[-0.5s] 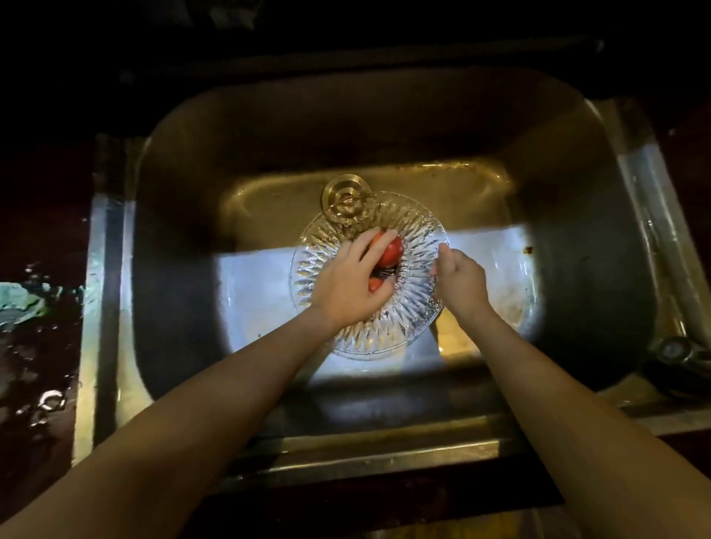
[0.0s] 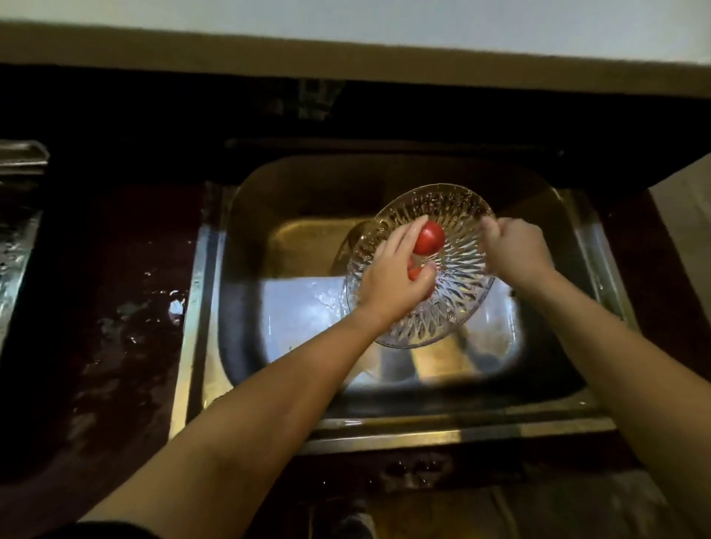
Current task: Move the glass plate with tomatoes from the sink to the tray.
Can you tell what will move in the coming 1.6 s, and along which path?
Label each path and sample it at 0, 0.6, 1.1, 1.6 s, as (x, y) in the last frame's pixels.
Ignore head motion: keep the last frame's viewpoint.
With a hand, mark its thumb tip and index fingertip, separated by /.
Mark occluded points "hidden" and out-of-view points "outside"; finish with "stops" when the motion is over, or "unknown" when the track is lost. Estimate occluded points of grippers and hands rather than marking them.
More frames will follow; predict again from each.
cut-glass plate: (421, 266) (393, 266) (292, 266) outside
red tomato: (428, 237) (404, 234) (317, 238) outside
red tomato: (412, 272) (386, 287) hidden hidden
left hand: (432, 263)/(425, 215) (406, 260)/(407, 208) (320, 268)/(326, 190) outside
right hand: (486, 211)/(483, 241) (482, 235)/(467, 261) (404, 260)/(379, 299) (96, 266)/(64, 309)

